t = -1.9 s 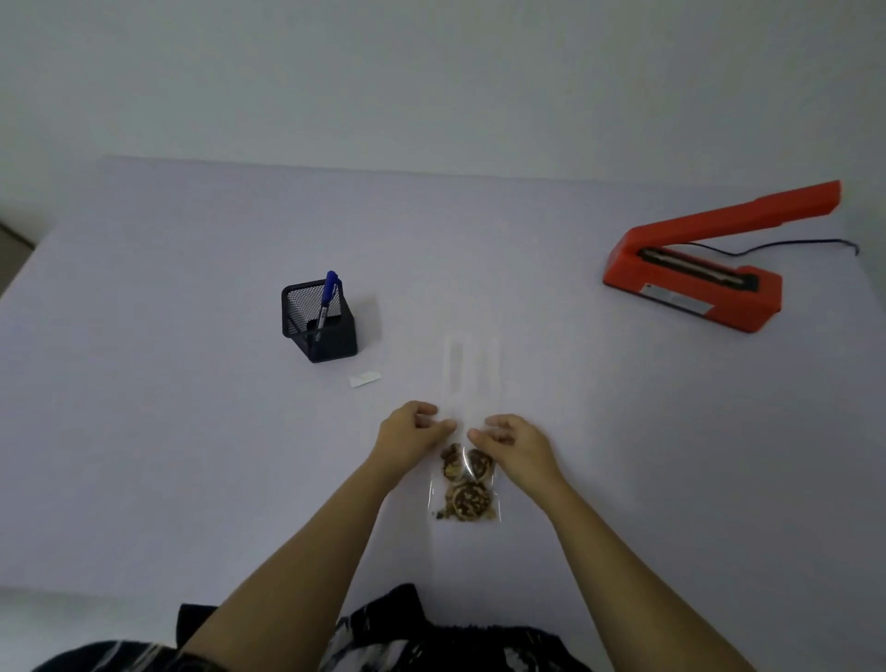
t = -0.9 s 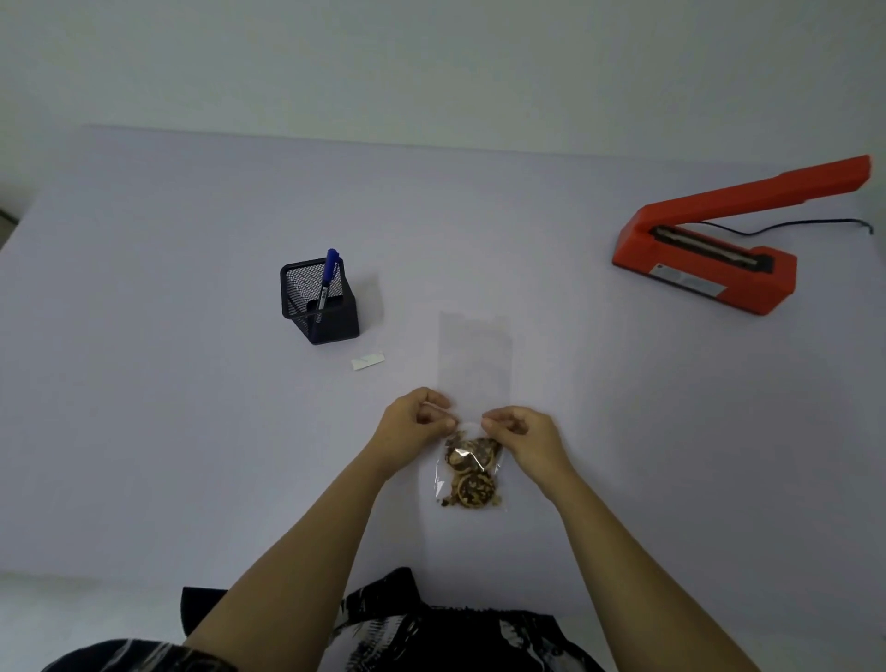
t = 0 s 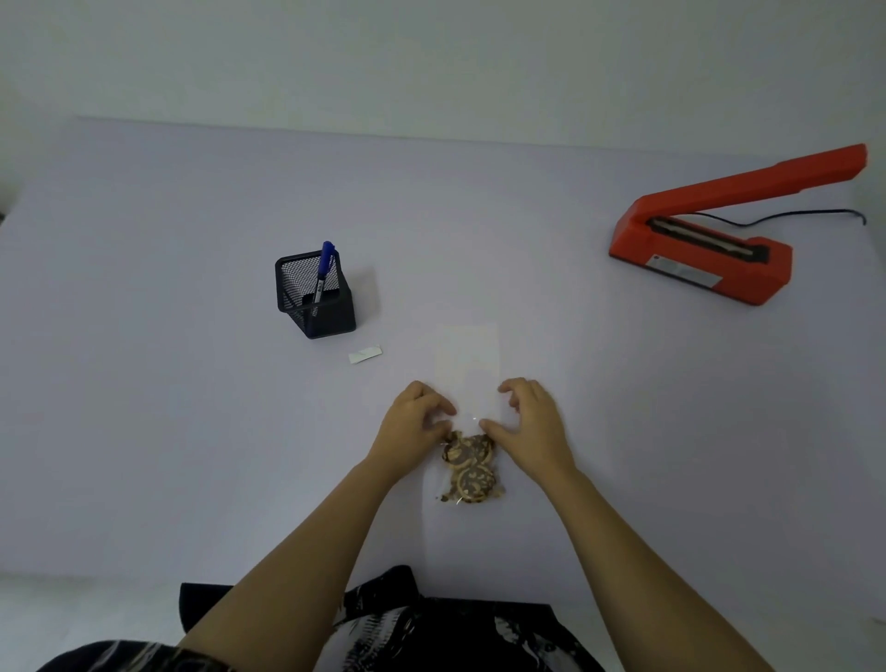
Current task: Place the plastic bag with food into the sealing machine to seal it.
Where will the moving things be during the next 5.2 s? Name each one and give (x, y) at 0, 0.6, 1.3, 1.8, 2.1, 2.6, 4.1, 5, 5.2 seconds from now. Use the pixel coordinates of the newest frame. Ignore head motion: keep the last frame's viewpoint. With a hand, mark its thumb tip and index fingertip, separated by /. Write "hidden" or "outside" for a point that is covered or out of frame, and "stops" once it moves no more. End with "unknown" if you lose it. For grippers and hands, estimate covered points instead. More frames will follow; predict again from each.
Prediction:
left hand: (446, 424)/(451, 411) (446, 419)/(455, 414) (453, 422)/(456, 360) (450, 421)/(452, 333) (453, 421)/(462, 384) (453, 418)/(468, 376) (446, 424)/(457, 400) (454, 421)/(460, 334) (458, 411)/(460, 336)
right hand: (485, 421)/(495, 393) (485, 420)/(475, 415) (481, 417)/(481, 368) (481, 417)/(501, 331) (486, 415)/(492, 364) (484, 413)/(474, 380) (486, 413)/(478, 384) (482, 415)/(485, 330) (484, 416)/(485, 332)

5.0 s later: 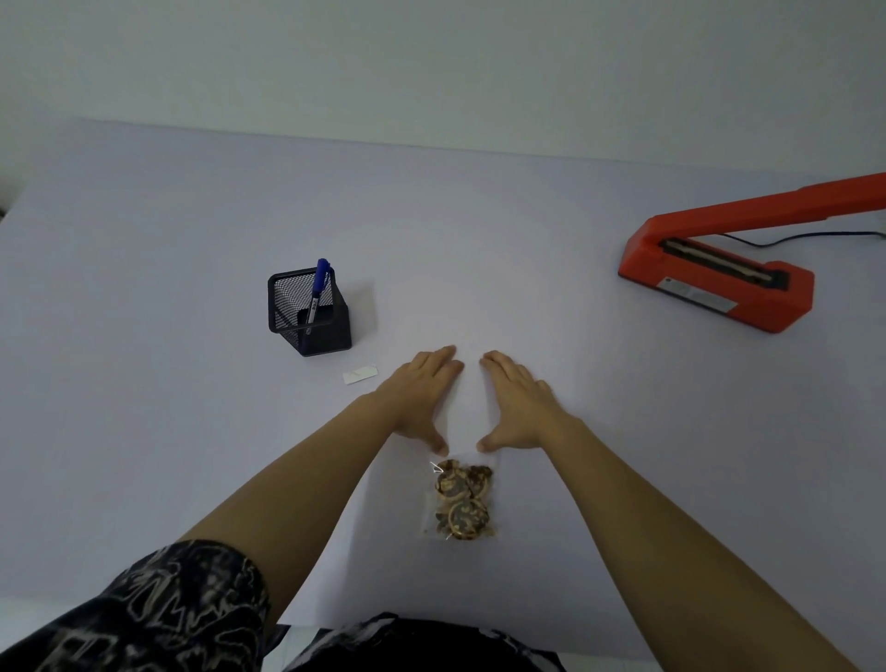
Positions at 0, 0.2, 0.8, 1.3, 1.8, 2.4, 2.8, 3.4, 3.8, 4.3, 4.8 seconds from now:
clear plastic bag of dried food: (464, 466) (464, 467) (473, 485) (473, 485) (473, 485) (473, 485) (473, 485) (485, 467) (578, 478) (642, 466) (645, 464)
red heat sealing machine: (717, 273) (717, 273) (717, 273) (717, 273) (701, 298) (691, 368) stops
left hand: (449, 448)/(458, 356) (453, 438)/(459, 358) (491, 356)/(497, 306) (634, 289)/(619, 249) (628, 305)/(623, 266) (595, 378)/(590, 320) (444, 405)/(420, 384) (468, 416)/(470, 432) (583, 426)/(584, 443) (637, 415)/(640, 428) (640, 413)/(646, 426)
right hand: (478, 443)/(484, 353) (480, 444)/(484, 355) (559, 351)/(582, 325) (751, 336)/(816, 314) (747, 367)/(791, 321) (734, 454)/(790, 411) (555, 434)/(557, 425) (515, 418)/(510, 419) (689, 426)/(674, 444) outside/(869, 213) (817, 303)/(792, 294)

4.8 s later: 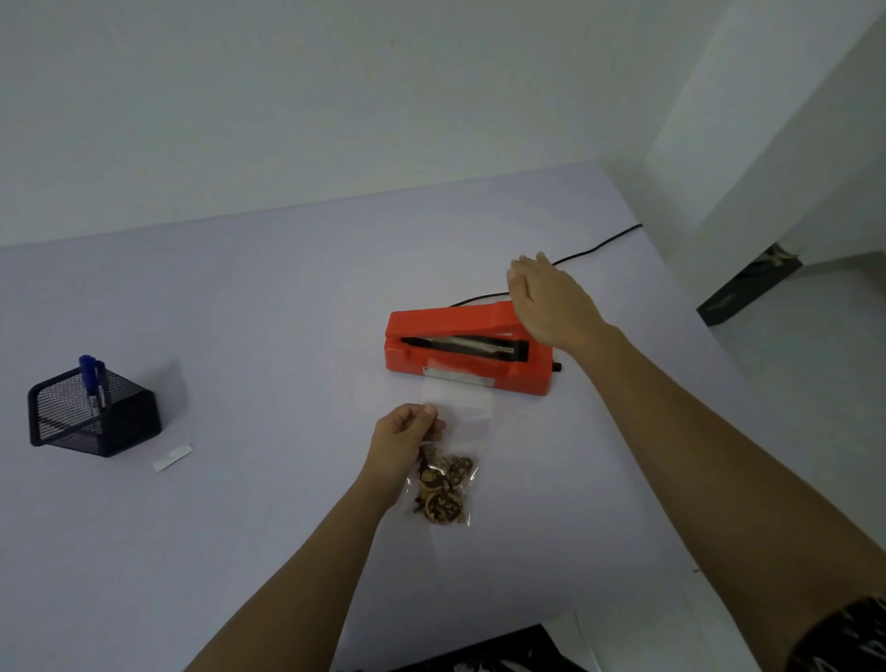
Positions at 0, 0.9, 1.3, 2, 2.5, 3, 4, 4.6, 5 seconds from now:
right hand: (516, 275)/(514, 271) (525, 292)/(525, 280) (525, 310)/(524, 302) (528, 312)/(535, 345) (530, 314)/(534, 346) (528, 310)/(534, 343) (529, 313)/(534, 348) (529, 313)/(522, 327) (524, 269)/(507, 270)

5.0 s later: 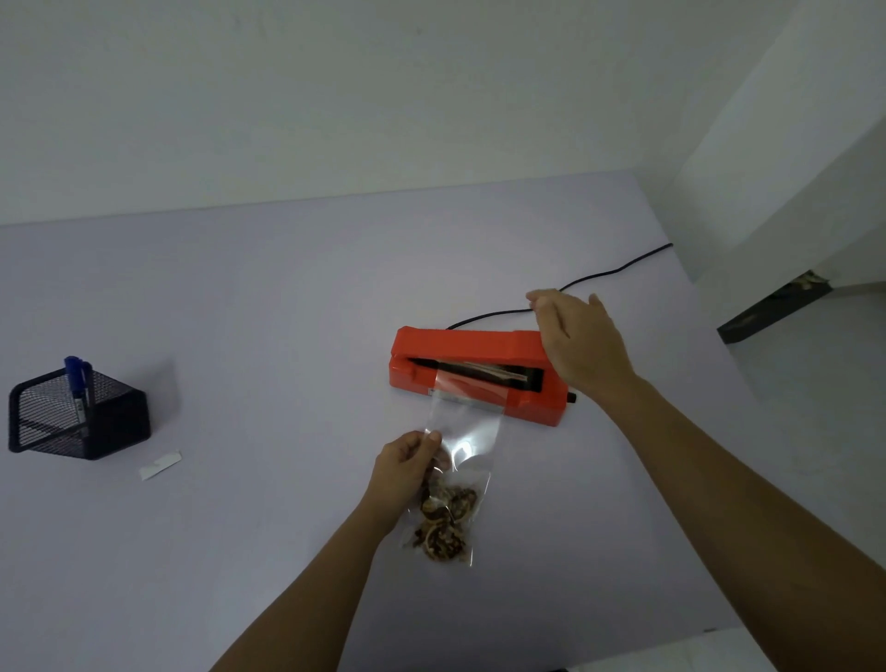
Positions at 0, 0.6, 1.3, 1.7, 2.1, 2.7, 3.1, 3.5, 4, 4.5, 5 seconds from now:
clear plastic bag of dried food: (453, 482) (453, 482) (451, 482) (450, 476) (461, 464) (473, 450) (478, 452) (472, 457) (472, 470) (456, 465) (361, 484)
left hand: (439, 431)/(449, 462) (436, 432)/(446, 464) (435, 433)/(443, 458) (446, 399)/(448, 415) (439, 387)/(444, 405) (451, 375)/(460, 387) (470, 382)/(474, 390) (468, 386)/(457, 385) (489, 417)/(483, 405) (441, 399)/(445, 404) (327, 446)/(336, 454)
right hand: (547, 298)/(528, 295) (522, 325)/(528, 279) (388, 209)/(400, 176) (523, 401)/(548, 340) (523, 419)/(539, 358) (524, 416)/(542, 355) (524, 417)/(540, 357) (525, 416)/(543, 355) (522, 418)/(542, 358) (528, 415)/(548, 350) (413, 438)/(405, 436)

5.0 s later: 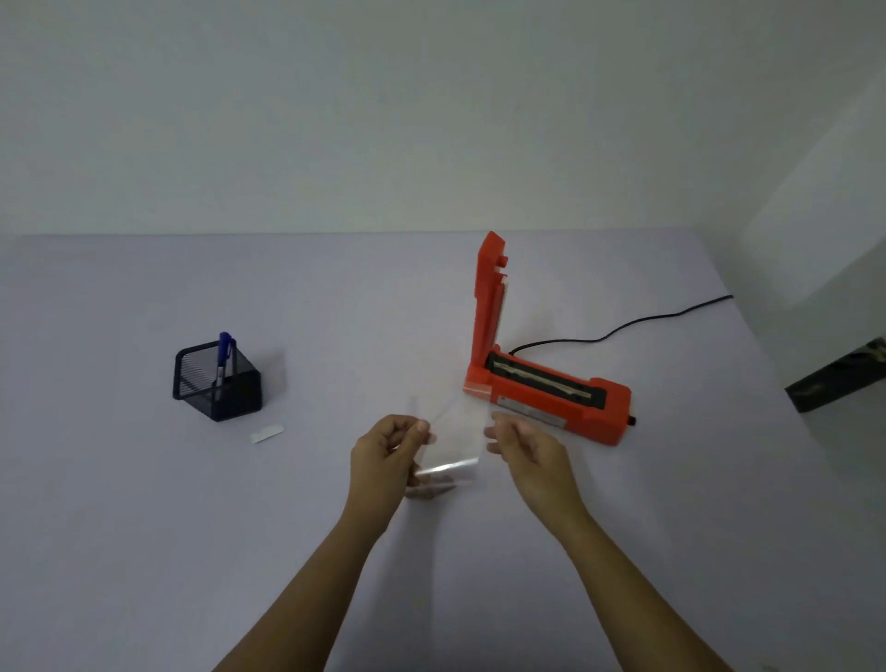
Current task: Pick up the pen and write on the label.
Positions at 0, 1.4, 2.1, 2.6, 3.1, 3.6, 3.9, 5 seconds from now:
clear plastic bag of dried food: (443, 461) (358, 509) stops
blue marker pen: (221, 364) (221, 364) (216, 362) (214, 315) (247, 370) (275, 383) (325, 380) (287, 399)
small blue pen cap: hidden hidden hidden (196, 350) (221, 397) (237, 432) (246, 453) (165, 510)
left hand: (420, 424)/(427, 431) (326, 438)/(315, 423) (171, 372)/(192, 387) (171, 372)/(189, 390) (199, 395)/(207, 391) (229, 416)/(242, 453) (203, 458)/(205, 492) (248, 438)/(245, 416)
right hand: (495, 423)/(487, 421) (381, 425)/(393, 415) (211, 341)/(224, 327) (229, 280)/(234, 279) (286, 331)/(285, 332) (272, 367)/(262, 382) (311, 364)/(302, 378) (251, 390)/(255, 413)

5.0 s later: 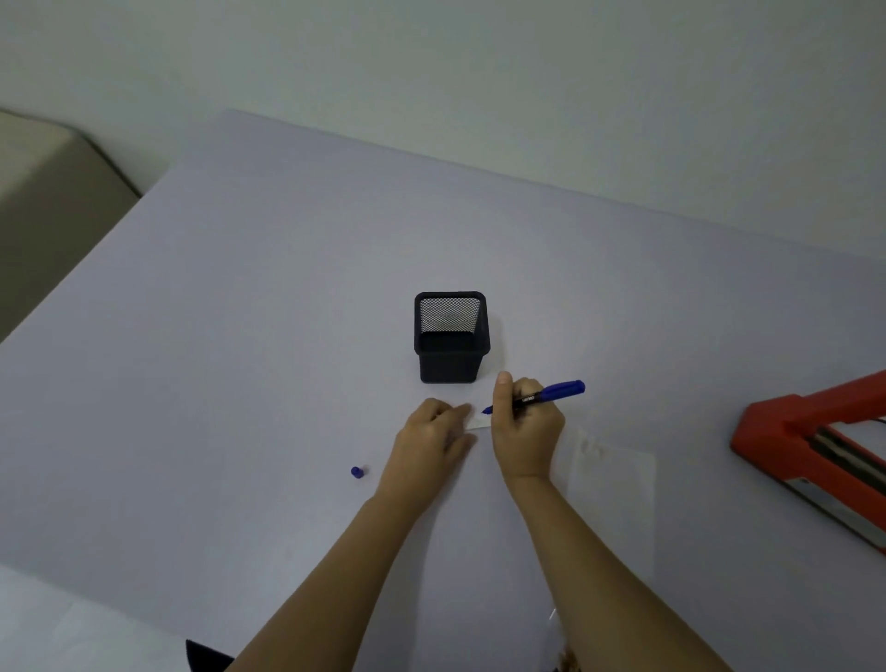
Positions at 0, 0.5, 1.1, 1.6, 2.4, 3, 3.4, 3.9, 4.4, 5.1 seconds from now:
blue marker pen: (534, 398) (525, 410) (521, 409) (520, 409) (514, 414) (518, 415) (514, 418) stops
left hand: (472, 427)/(465, 396) (472, 423)/(464, 429) (469, 423)/(463, 420) (457, 436)/(461, 425) (446, 450)/(457, 425) stops
right hand: (502, 376)/(501, 406) (501, 384)/(498, 416) (497, 386)/(497, 416) (496, 388)/(497, 417) (489, 391)/(488, 420) stops

